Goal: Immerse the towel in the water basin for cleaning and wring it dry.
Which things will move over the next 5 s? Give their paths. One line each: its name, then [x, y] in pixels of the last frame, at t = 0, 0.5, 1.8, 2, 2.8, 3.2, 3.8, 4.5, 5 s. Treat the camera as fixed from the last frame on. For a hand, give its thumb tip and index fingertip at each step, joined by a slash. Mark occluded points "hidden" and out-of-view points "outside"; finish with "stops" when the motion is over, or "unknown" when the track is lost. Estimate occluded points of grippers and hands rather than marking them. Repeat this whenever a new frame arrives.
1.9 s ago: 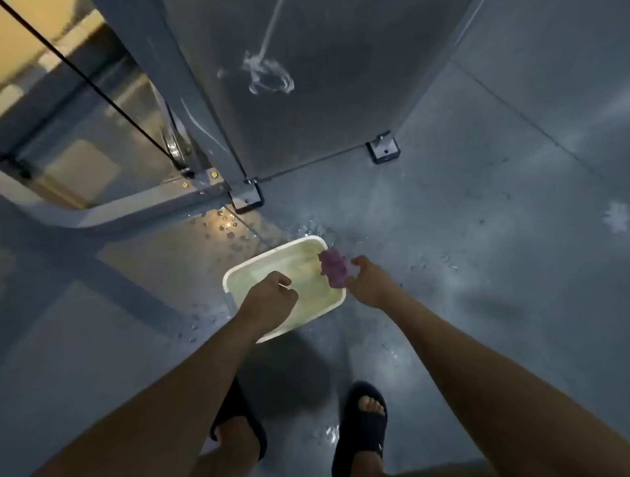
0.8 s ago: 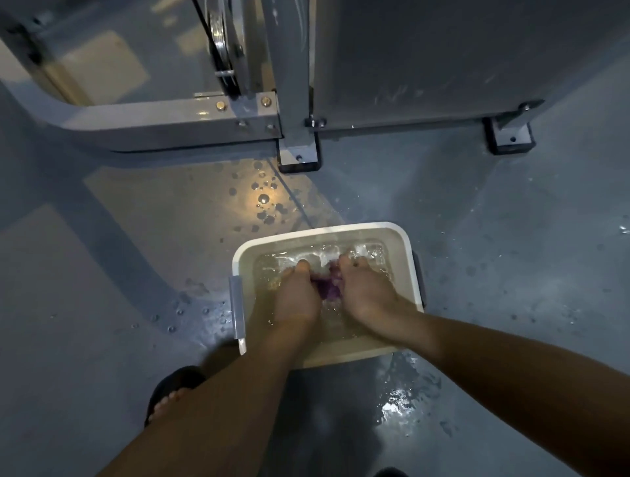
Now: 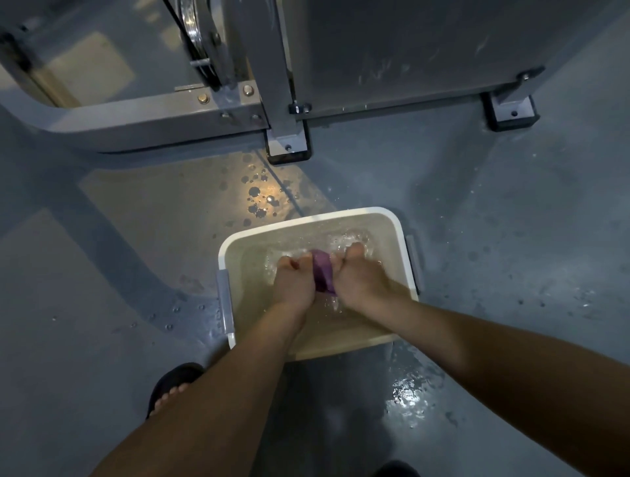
purple and grey towel: [322, 271] [315, 276] [320, 278] [320, 279] [316, 277] [314, 271] [322, 284] [325, 280] [327, 278]
left hand: [306, 252]/[309, 263] [311, 262]/[323, 275] [327, 272]/[323, 275] [313, 263]/[324, 272] [331, 272]/[335, 269] [333, 289]/[339, 279] [338, 319]/[330, 314] [322, 291]/[325, 289] [343, 315]/[329, 296]
right hand: [332, 246]/[343, 259] [320, 244]/[323, 259] [309, 266]/[314, 284] [334, 241]/[334, 266] [328, 287]/[327, 294] [353, 271]/[321, 237] [341, 287]/[332, 265] [348, 299]/[353, 302] [344, 282]/[328, 250]

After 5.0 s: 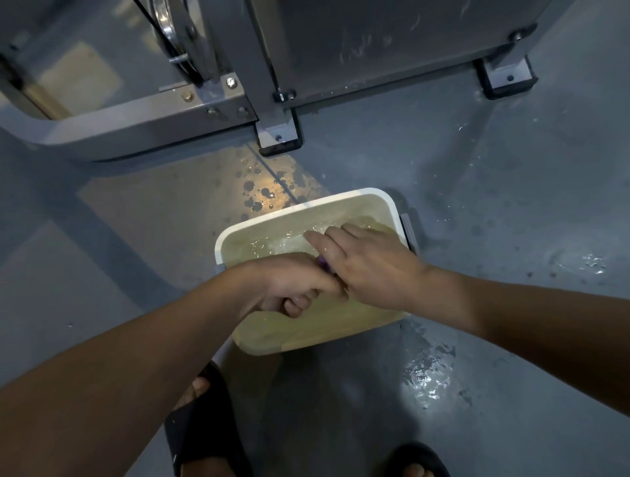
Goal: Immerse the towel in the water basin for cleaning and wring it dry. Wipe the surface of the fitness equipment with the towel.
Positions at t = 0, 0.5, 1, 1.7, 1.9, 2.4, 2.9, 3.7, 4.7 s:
purple and grey towel: [324, 264] [333, 268] [329, 262] [333, 268] [334, 272] [343, 272] [326, 146] outside outside
left hand: [342, 299]/[326, 281] [324, 273]/[321, 276] [320, 264]/[306, 272] [325, 278]/[316, 295] [323, 277]/[315, 284] [327, 276]/[321, 283] [326, 185]/[297, 138] outside unknown
right hand: [341, 267]/[323, 236] [342, 272]/[351, 280] [332, 271]/[344, 273] [337, 266]/[350, 271] [342, 274]/[353, 283] [353, 291]/[362, 285] [347, 131]/[336, 141] outside outside

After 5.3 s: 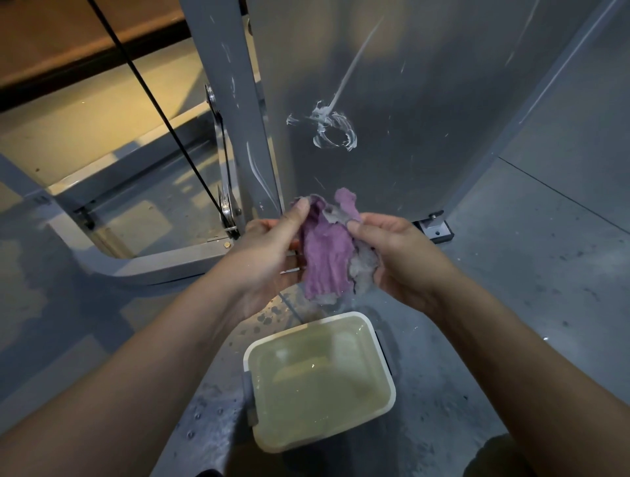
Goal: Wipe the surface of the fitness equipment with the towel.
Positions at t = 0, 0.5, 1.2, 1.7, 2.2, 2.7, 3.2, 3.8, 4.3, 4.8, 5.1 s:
purple and grey towel: [332, 247] [332, 237] [368, 199] [366, 147] [349, 147] [357, 129] [334, 152] [336, 112] [312, 122] [306, 92] [293, 97]
left hand: [315, 196]/[304, 223] [314, 232]/[325, 211] [292, 185]/[298, 184] [301, 190]/[305, 126] [291, 190]/[287, 116] [295, 187]/[285, 118] [298, 187]/[289, 119] [280, 182]/[269, 117] [264, 149]/[199, 84] [269, 153]/[205, 83] [258, 156]/[205, 84]
right hand: [349, 231]/[333, 231] [342, 228]/[354, 188] [374, 178]/[388, 173] [374, 156]/[384, 121] [356, 152]/[354, 141] [368, 148]/[359, 139] [335, 156]/[329, 151] [339, 126]/[331, 125] [323, 130]/[312, 127] [316, 107]/[302, 102] [303, 110]/[291, 105]

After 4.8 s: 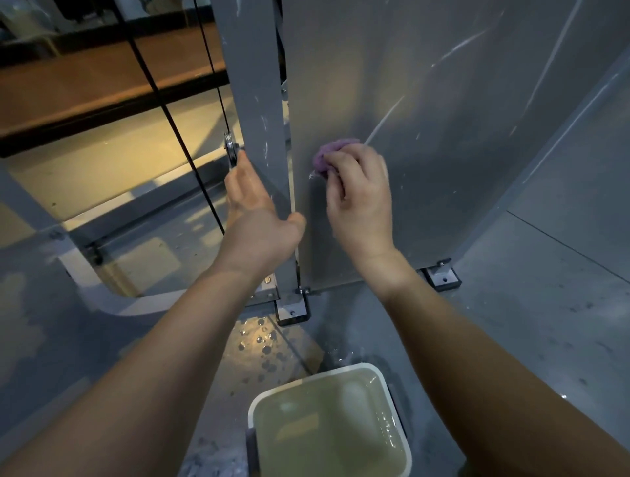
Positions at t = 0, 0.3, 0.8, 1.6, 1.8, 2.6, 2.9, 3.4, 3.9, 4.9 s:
purple and grey towel: [332, 156] [320, 160] [319, 195] [333, 194] [335, 195] [336, 175] [334, 151] [325, 192] [408, 119] [367, 149]
right hand: [340, 170]/[327, 165] [328, 171]/[317, 167] [328, 204]/[314, 201] [329, 222]/[335, 182] [342, 211]/[339, 179] [346, 191]/[333, 171] [344, 173]/[330, 150] [338, 198]/[325, 183] [420, 131]/[424, 116] [380, 160]/[371, 133]

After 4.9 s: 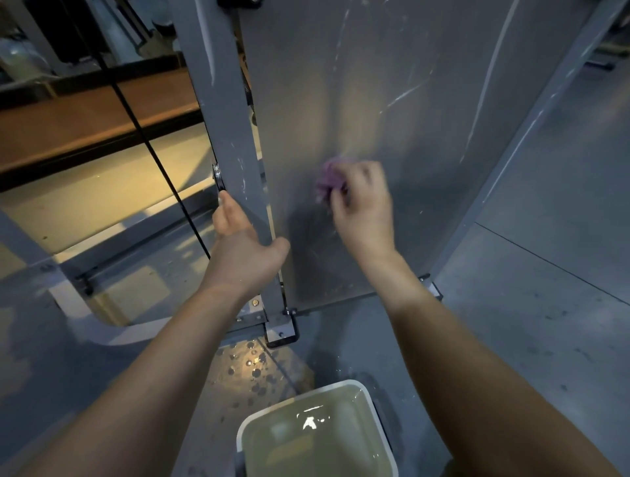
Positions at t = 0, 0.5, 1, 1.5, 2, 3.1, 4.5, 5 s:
purple and grey towel: [333, 181] [317, 140] [375, 182] [361, 167] [358, 187] [313, 227] [340, 297] [340, 300]
left hand: [281, 234]/[220, 184] [283, 234]/[221, 185] [286, 231]/[221, 184] [286, 235]/[221, 186] [283, 239]/[220, 186] [273, 247]/[241, 221] [327, 285]/[308, 289] [330, 306]/[324, 306]
right hand: [345, 190]/[336, 168] [331, 157]/[325, 131] [376, 186]/[381, 177] [371, 178]/[373, 165] [362, 190]/[361, 178] [321, 237]/[322, 228] [364, 268]/[378, 275] [364, 251]/[361, 254]

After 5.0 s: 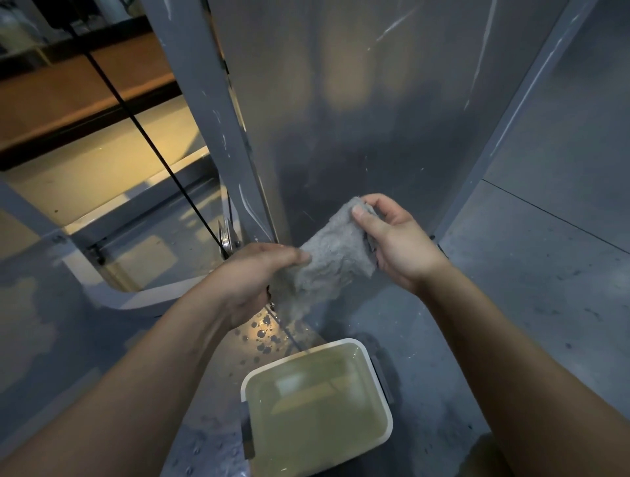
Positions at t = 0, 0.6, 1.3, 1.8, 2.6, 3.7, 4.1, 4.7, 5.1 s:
purple and grey towel: [328, 258] [291, 262] [308, 260] [325, 273] [436, 174] [386, 166] [406, 184] [356, 185] [369, 154]
left hand: [316, 263]/[313, 265] [270, 213]/[279, 213] [278, 240]/[281, 247] [314, 223]/[314, 246] [327, 205]/[330, 177] [310, 212]/[313, 169] [313, 211]/[313, 172] [311, 209]/[311, 177] [307, 212]/[303, 206]
right hand: [353, 207]/[350, 211] [314, 243]/[322, 209] [339, 246]/[342, 247] [319, 253]/[332, 254] [432, 181]/[435, 171] [387, 171]/[386, 173] [417, 181]/[416, 177] [359, 190]/[355, 185] [371, 163]/[371, 152]

